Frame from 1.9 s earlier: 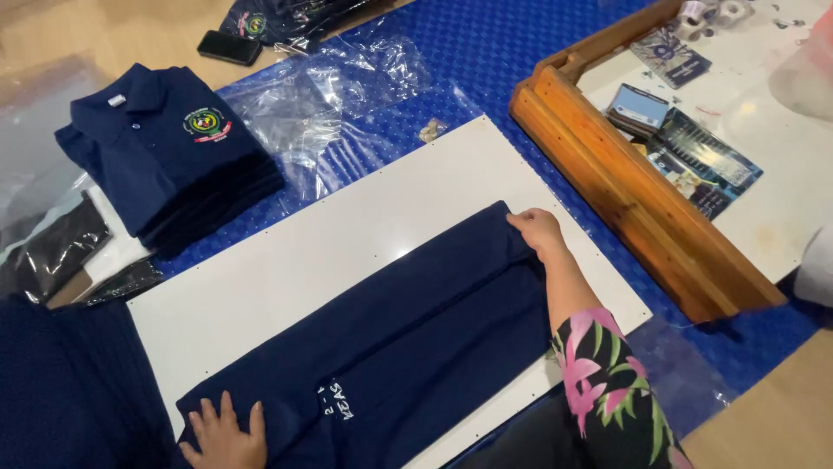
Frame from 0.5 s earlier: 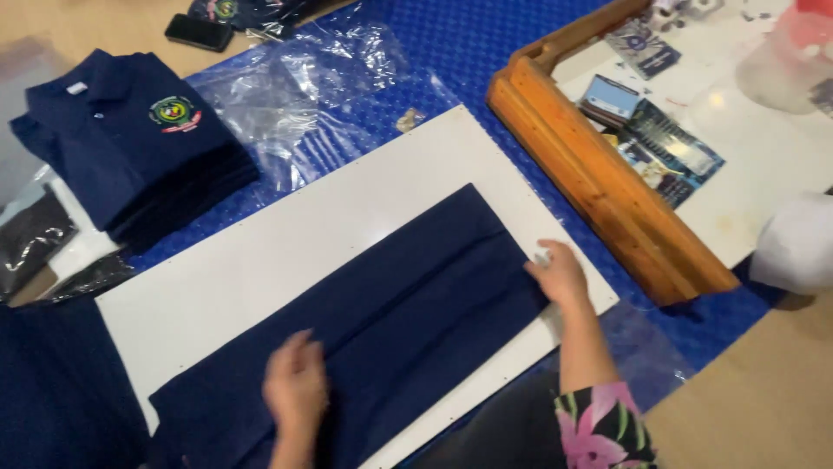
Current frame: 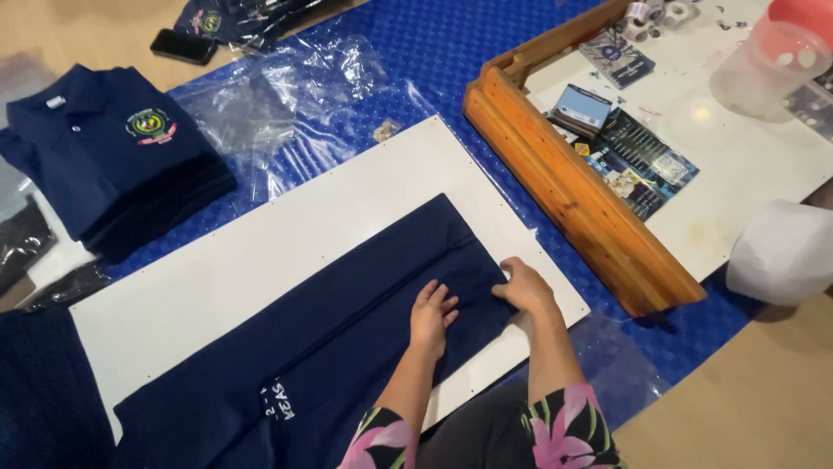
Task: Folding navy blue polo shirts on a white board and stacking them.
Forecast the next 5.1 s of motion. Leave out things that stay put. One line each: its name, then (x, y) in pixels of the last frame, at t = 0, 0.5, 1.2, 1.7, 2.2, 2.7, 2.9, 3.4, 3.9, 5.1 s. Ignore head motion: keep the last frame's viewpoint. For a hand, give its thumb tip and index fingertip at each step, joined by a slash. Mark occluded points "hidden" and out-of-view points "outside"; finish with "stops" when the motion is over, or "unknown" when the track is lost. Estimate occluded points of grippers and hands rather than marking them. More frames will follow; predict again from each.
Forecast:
navy blue polo shirt: (319, 354) (287, 374) (293, 375) (298, 387) (277, 396) (306, 367) (289, 381) (292, 366) (290, 367) (255, 464)
left hand: (444, 286)/(435, 282) (398, 281)/(381, 270) (388, 300)/(374, 292) (445, 372)/(406, 311) (411, 297)/(384, 280) (328, 310)/(323, 296) (221, 406)/(223, 390) (270, 448)/(290, 443) (195, 437)/(201, 437) outside
right hand: (494, 291)/(504, 265) (431, 363)/(406, 321) (393, 297)/(392, 268) (443, 333)/(463, 311) (413, 377)/(412, 369) (377, 446)/(352, 407) outside/(367, 445) (375, 349)/(385, 332) (369, 416)/(384, 416) (366, 381)/(357, 368)

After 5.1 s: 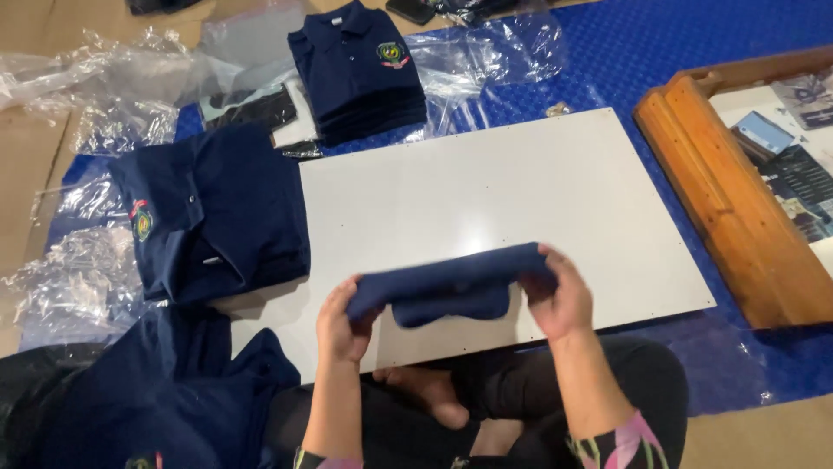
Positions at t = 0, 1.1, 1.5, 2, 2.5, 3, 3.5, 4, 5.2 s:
navy blue polo shirt: (450, 284) (439, 272) (439, 279) (444, 291) (442, 285) (440, 280) (432, 270) (430, 265) (395, 284)
left hand: (351, 285)/(354, 278) (379, 313)/(377, 315) (374, 315)/(373, 321) (368, 243)/(368, 238) (370, 227)/(370, 233) (373, 227)/(361, 238) (359, 224)/(355, 230) (390, 230)/(375, 217) (306, 263)/(302, 263)
right hand: (548, 256)/(542, 246) (511, 278)/(515, 280) (513, 278)/(515, 293) (492, 220)/(491, 226) (474, 215)/(476, 220) (472, 199)/(485, 199) (477, 197)/(485, 191) (454, 223)/(458, 198) (423, 238)/(420, 228)

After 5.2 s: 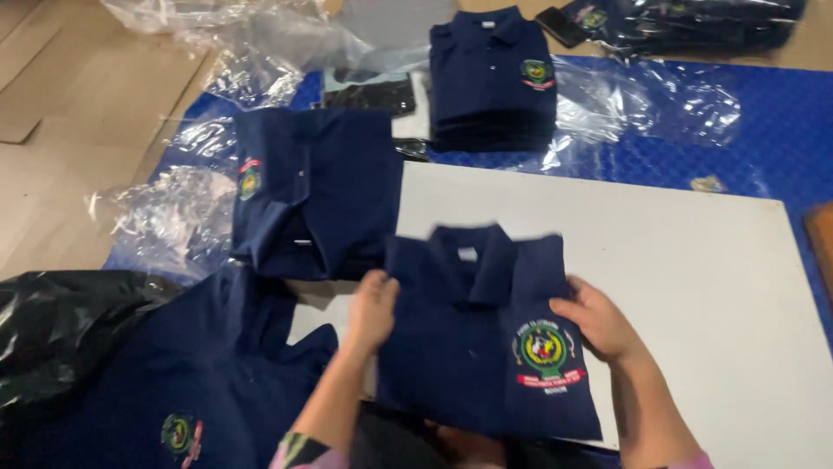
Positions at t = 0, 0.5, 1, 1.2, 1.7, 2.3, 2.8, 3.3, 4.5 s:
navy blue polo shirt: (482, 336) (317, 176) stops
navy blue polo shirt: (182, 391) (182, 391) (182, 391) (182, 391) (182, 391) (205, 445) (468, 327) (529, 322) (527, 335)
left hand: (394, 282)/(388, 278) (300, 173)/(270, 150) (312, 249)/(263, 228) (301, 314)/(265, 291) outside/(227, 450) outside/(243, 468) (391, 439)/(411, 406) (417, 317)/(429, 306) (494, 350)/(498, 343)
right hand: (540, 305)/(537, 290) (354, 202)/(353, 167) (369, 279)/(376, 236) (408, 311)/(421, 272) (328, 386)/(329, 354) (346, 335)/(355, 338) (677, 349)/(681, 363) (730, 346)/(726, 334) (616, 343)/(615, 337)

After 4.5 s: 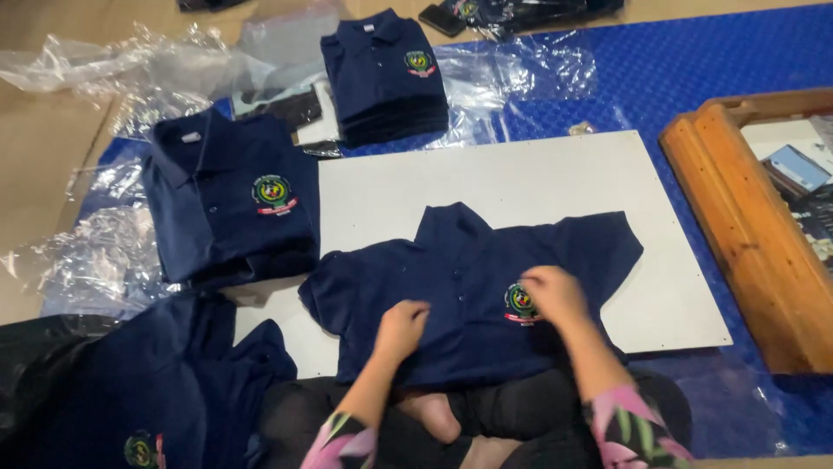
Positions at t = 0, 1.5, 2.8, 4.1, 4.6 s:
left hand: (426, 312)/(429, 307) (459, 318)/(464, 319) (465, 324)/(452, 311) (451, 298)/(451, 292) (453, 294)/(456, 295)
right hand: (525, 280)/(524, 276) (466, 319)/(471, 317) (464, 325)/(469, 325) (459, 297)/(464, 294) (462, 292)/(464, 293)

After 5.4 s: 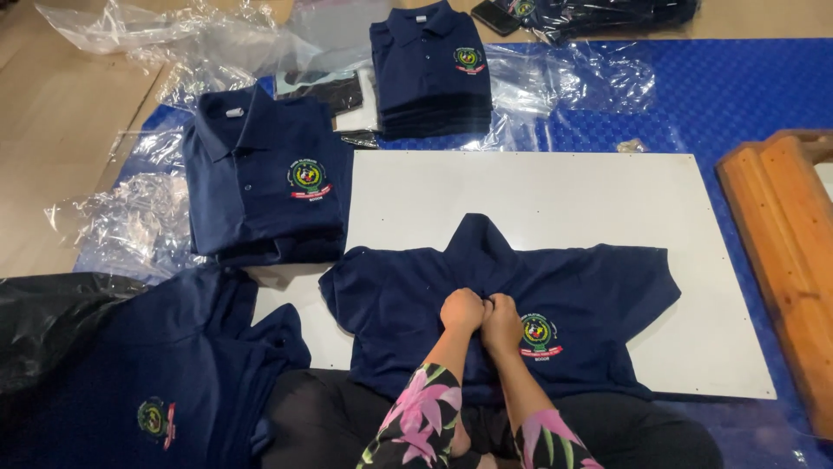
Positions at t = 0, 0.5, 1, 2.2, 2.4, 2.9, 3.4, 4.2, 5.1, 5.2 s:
left hand: (477, 301)/(475, 303) (479, 300)/(477, 298) (477, 301)/(470, 288) (453, 257)/(457, 258) (452, 257)/(456, 258) (455, 254)/(452, 259) (444, 262)/(447, 266) (463, 257)/(461, 244) (455, 246)/(457, 249) (454, 244)/(458, 244)
right hand: (487, 302)/(490, 301) (490, 296)/(487, 300) (479, 308)/(481, 307) (481, 276)/(493, 261) (485, 272)/(496, 261) (472, 266)/(478, 269) (470, 243)/(458, 242) (475, 247)/(484, 242) (525, 254)/(528, 244) (514, 255)/(523, 244)

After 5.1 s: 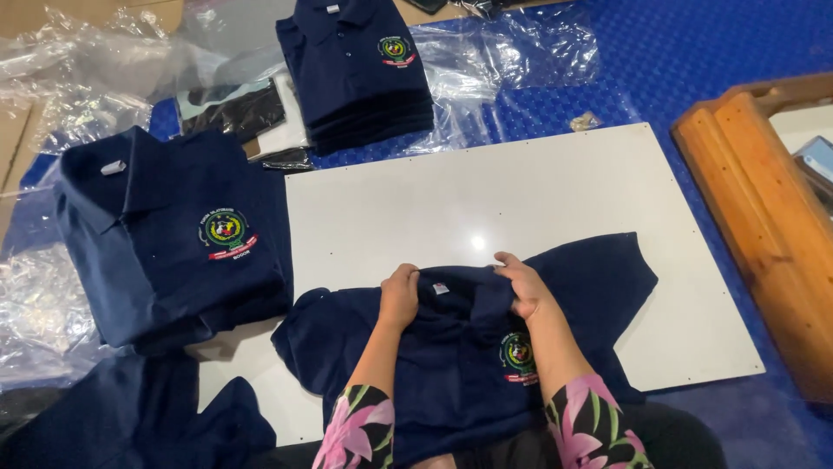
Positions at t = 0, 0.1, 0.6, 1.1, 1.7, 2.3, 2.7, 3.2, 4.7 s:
navy blue polo shirt: (466, 354) (465, 354) (468, 351) (466, 353) (467, 350) (462, 347) (462, 345) (462, 349) (523, 208)
left hand: (415, 271)/(419, 273) (414, 271)/(419, 268) (462, 258)/(457, 259) (446, 254)/(428, 247) (430, 246)/(417, 238) (413, 257)/(404, 245) (353, 274)/(350, 275) (456, 371)/(456, 378) (361, 272)/(369, 287)
right hand: (493, 269)/(494, 255) (480, 274)/(488, 257) (509, 300)/(502, 302) (520, 287)/(510, 289) (441, 329)/(441, 309) (519, 257)/(509, 247) (548, 236)/(549, 241) (465, 434)/(464, 438) (671, 268)/(693, 251)

